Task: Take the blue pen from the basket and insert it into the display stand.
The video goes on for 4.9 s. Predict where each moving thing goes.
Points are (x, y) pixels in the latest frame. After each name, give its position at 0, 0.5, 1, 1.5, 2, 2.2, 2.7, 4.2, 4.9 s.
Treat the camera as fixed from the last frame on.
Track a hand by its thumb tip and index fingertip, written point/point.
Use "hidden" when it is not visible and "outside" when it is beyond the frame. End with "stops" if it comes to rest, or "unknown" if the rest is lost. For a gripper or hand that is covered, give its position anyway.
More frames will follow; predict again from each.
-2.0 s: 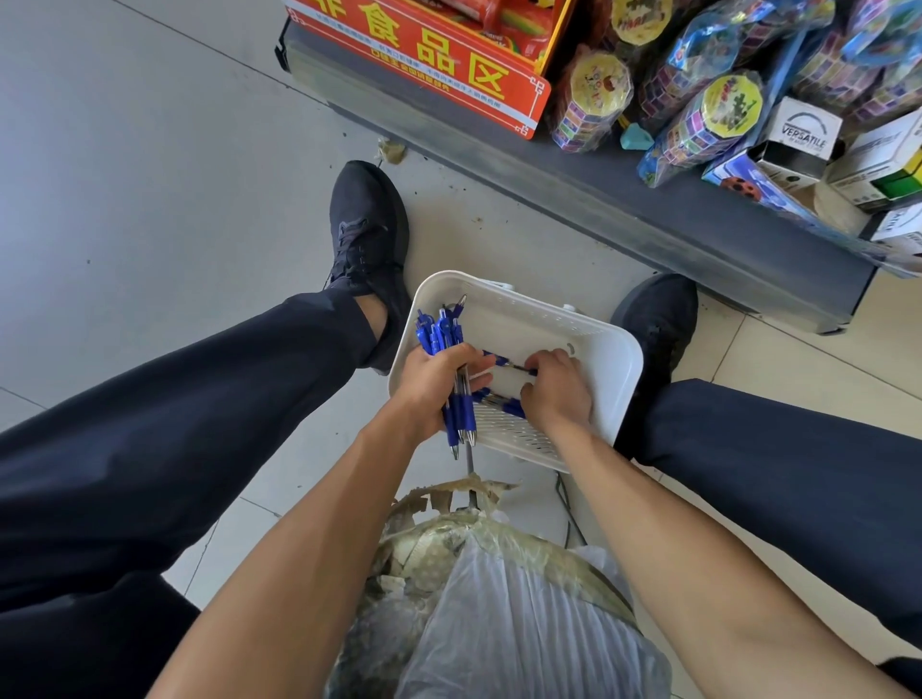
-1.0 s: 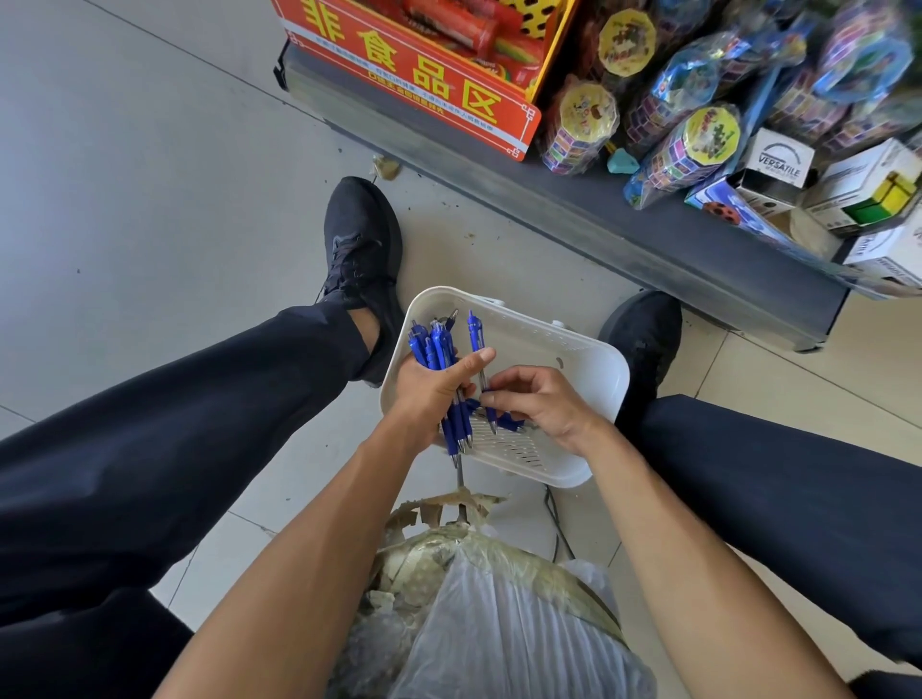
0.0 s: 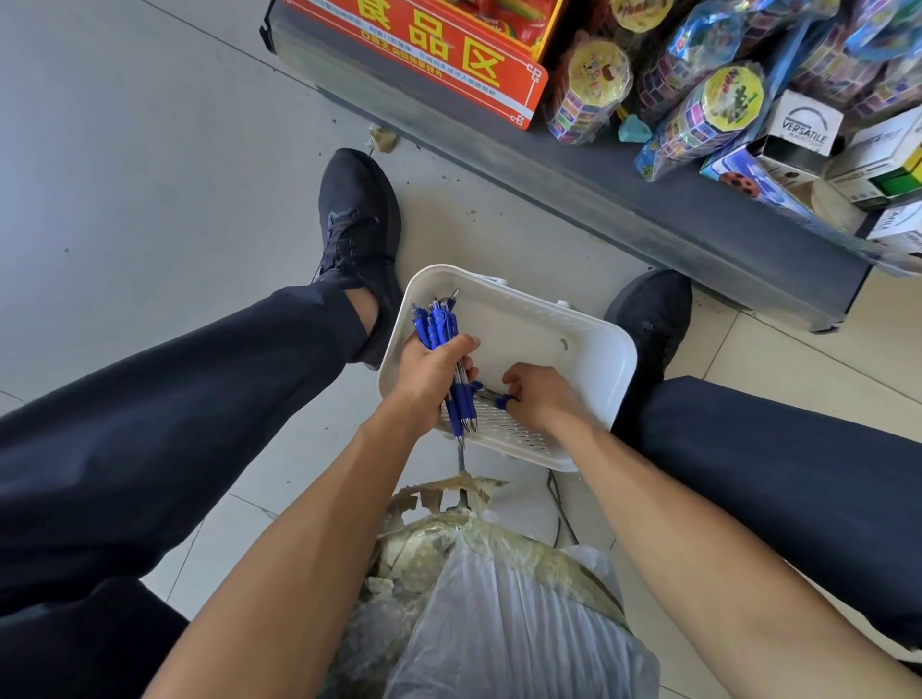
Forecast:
blue click pen: (490, 395) (492, 395) (476, 352) hidden hidden hidden hidden hidden hidden
blue click pen: hidden hidden (494, 399) (494, 399) (486, 401) (488, 391) (479, 374) hidden hidden
left hand: (474, 343)/(460, 343) (474, 342)/(458, 344) (501, 333)/(474, 341) (475, 348)/(461, 348) (469, 351)/(463, 349) (471, 351)/(460, 346) (499, 334)/(469, 340) (478, 348)/(468, 343) (476, 349)/(467, 346)
right hand: (512, 401)/(507, 379) (507, 411)/(503, 395) (476, 381)/(476, 364) (504, 390)/(498, 378) (507, 405)/(495, 408) (498, 404)/(504, 405) (484, 384)/(482, 376) (503, 388)/(509, 375) (491, 381)/(492, 379)

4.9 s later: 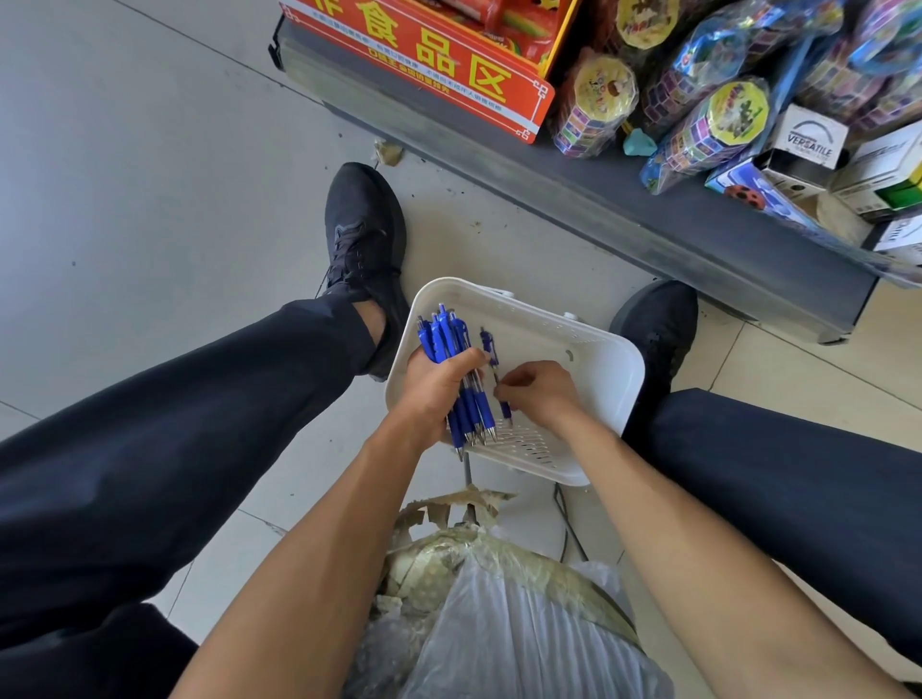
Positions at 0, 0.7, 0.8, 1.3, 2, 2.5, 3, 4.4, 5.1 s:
bunch of blue pens: (458, 378) (460, 380) (462, 381) (499, 379) (468, 378) (465, 373) (533, 227) hidden hidden
blue click pen: hidden hidden hidden hidden (506, 374) (488, 368) hidden hidden hidden
left hand: (482, 361)/(474, 358) (486, 364)/(465, 356) (487, 366)/(469, 357) (529, 367)/(521, 358) (513, 357)/(482, 350) (507, 350)/(472, 340) (594, 189)/(564, 179) unknown
right hand: (497, 392)/(498, 391) (498, 375)/(491, 373) (487, 380)/(491, 372) unknown

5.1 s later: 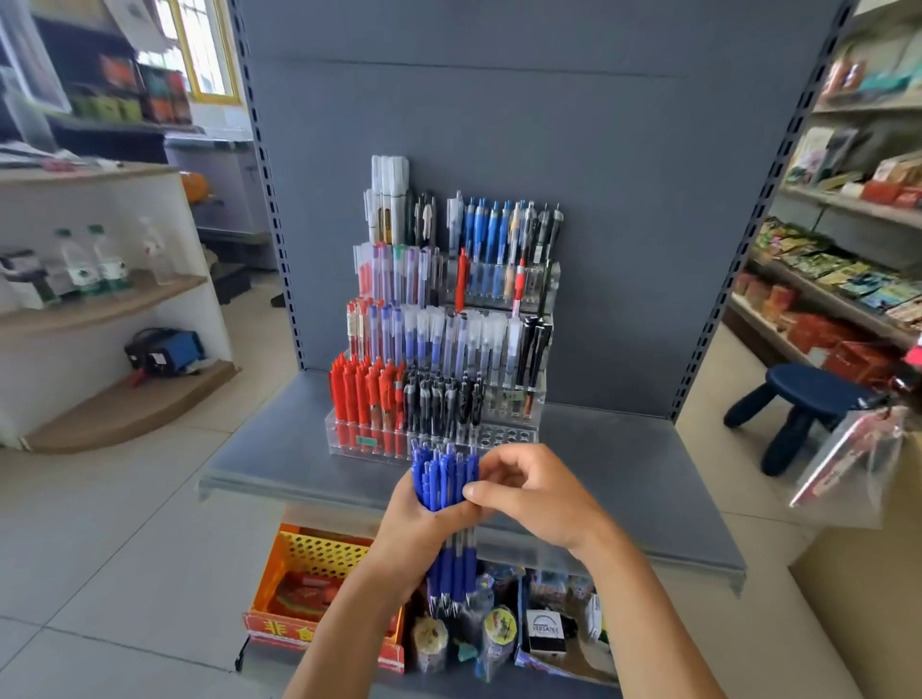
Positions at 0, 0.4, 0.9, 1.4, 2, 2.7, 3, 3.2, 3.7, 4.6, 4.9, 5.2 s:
bunch of blue pens: (448, 525) (434, 503) (443, 489) stops
blue click pen: hidden hidden (467, 470) (490, 423) (499, 379) (487, 384) (486, 383) (487, 384) (482, 394) (481, 399) stops
left hand: (486, 509)/(481, 477) (475, 482)/(469, 454) (481, 506)/(476, 463) (479, 497)/(455, 482) (482, 480)/(457, 479) (485, 481)/(461, 476) stops
right hand: (465, 488)/(466, 487) (448, 465)/(450, 464) (462, 473)/(462, 465) (491, 427)/(496, 413) (511, 378)/(517, 367) (495, 378)/(502, 361) (495, 377)/(504, 360) (496, 378)/(505, 362) (488, 389)/(490, 375) (482, 395)/(482, 379) stops

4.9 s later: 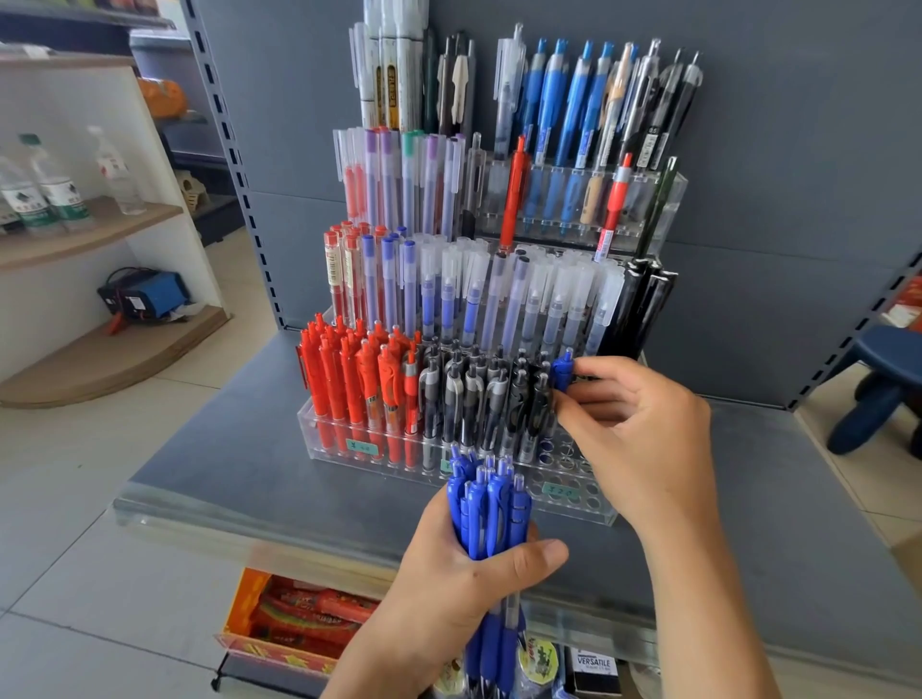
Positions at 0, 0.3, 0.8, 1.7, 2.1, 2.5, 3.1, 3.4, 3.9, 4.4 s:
bunch of blue pens: (490, 565) (490, 567) (489, 568) (484, 564) (481, 560) (480, 552) stops
blue click pen: (555, 408) (555, 411) (570, 390) stops
blue click pen: hidden hidden (519, 548) (540, 482) (600, 394) (623, 373) (593, 391) (580, 402) (579, 405) (575, 409)
left hand: (565, 548)/(521, 535) (567, 548)/(525, 541) (566, 544)/(528, 522) (575, 553)/(513, 528) (566, 547)/(505, 530) (559, 533)/(501, 526) (558, 528)/(501, 523) (563, 527)/(502, 525) stops
right hand: (545, 392)/(556, 369) (544, 398)/(561, 364) (509, 475)/(517, 483) (535, 465)/(538, 406) (644, 363)/(649, 307) (643, 352)/(680, 311) (591, 378)/(608, 337) (574, 395)/(580, 356) (568, 402)/(575, 364) (565, 413)/(570, 384)

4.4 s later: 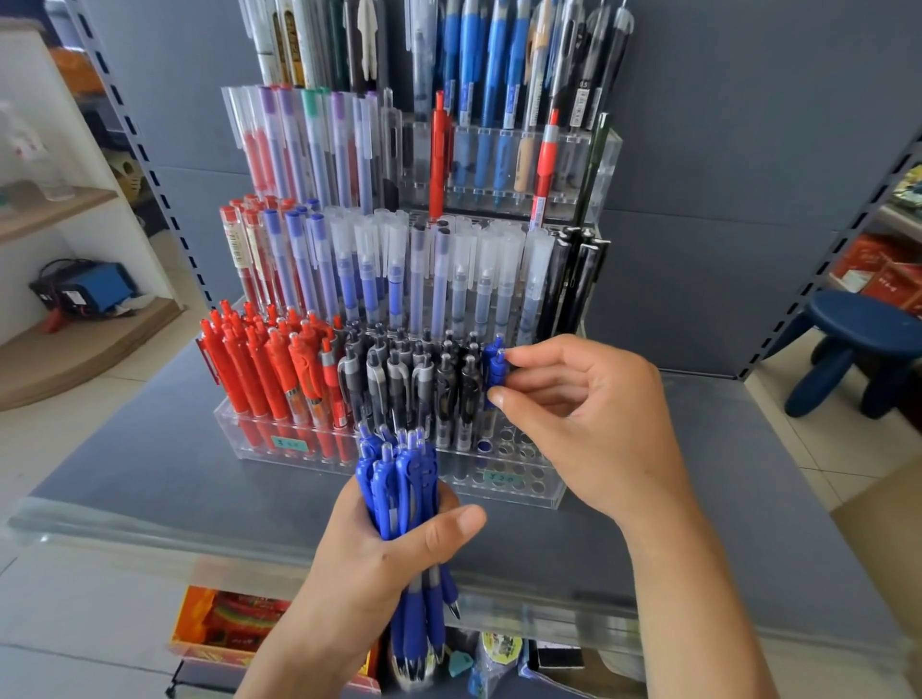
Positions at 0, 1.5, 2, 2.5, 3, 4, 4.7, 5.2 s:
blue click pen: hidden (447, 536) (457, 496) (459, 491) (555, 356) (504, 389) (493, 404) (486, 417)
left hand: (483, 517)/(435, 524) (479, 526)/(471, 512) (465, 532)/(467, 524) (461, 529)/(470, 513) (423, 501)/(448, 492) (434, 502)/(445, 491) stops
right hand: (496, 396)/(500, 365) (447, 483)/(447, 457) (477, 418)/(479, 398) (481, 434)/(475, 410) (601, 332)/(606, 289) (522, 368)/(529, 327) (496, 392)/(506, 360) (489, 406)/(498, 371)

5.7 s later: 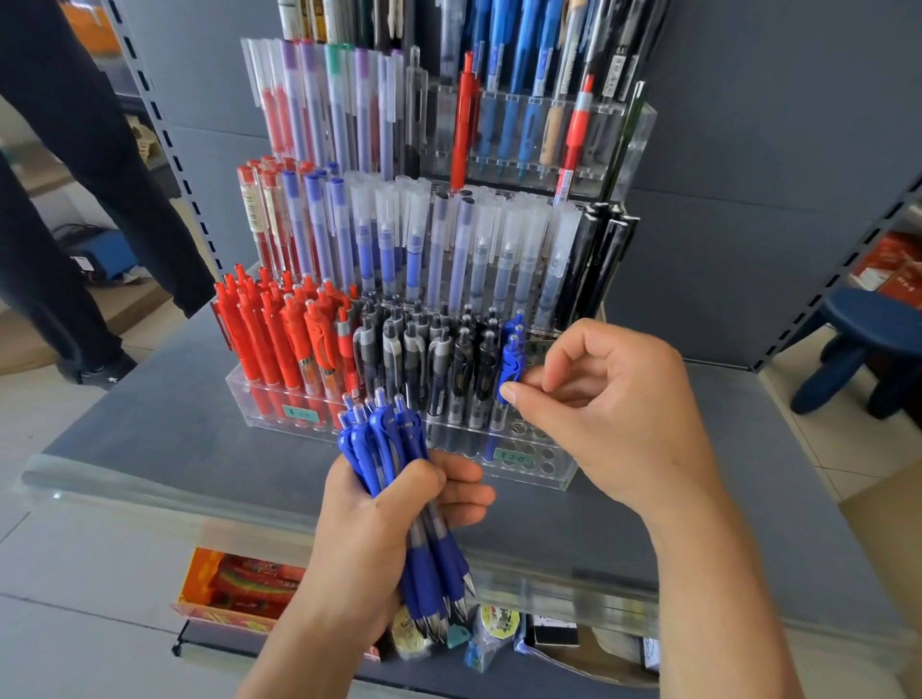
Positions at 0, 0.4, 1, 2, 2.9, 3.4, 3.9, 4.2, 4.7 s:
bunch of blue pens: (405, 513) (409, 514) (443, 536) (400, 506) (408, 504) stops
blue click pen: hidden hidden (475, 532) (617, 341) (580, 341) (562, 349) (547, 350) (542, 354) (533, 362)
left hand: (442, 478)/(460, 469) (448, 482)/(474, 485) (503, 510)/(525, 476) (441, 456)/(433, 455) (456, 465)/(439, 454) stops
right hand: (508, 392)/(551, 395) (518, 397)/(547, 398) (460, 463)/(469, 454) (663, 321)/(682, 307) (625, 325)/(636, 311) (590, 337)/(595, 320) (561, 344)/(566, 325) (555, 348)/(556, 331) (547, 355)/(545, 335)

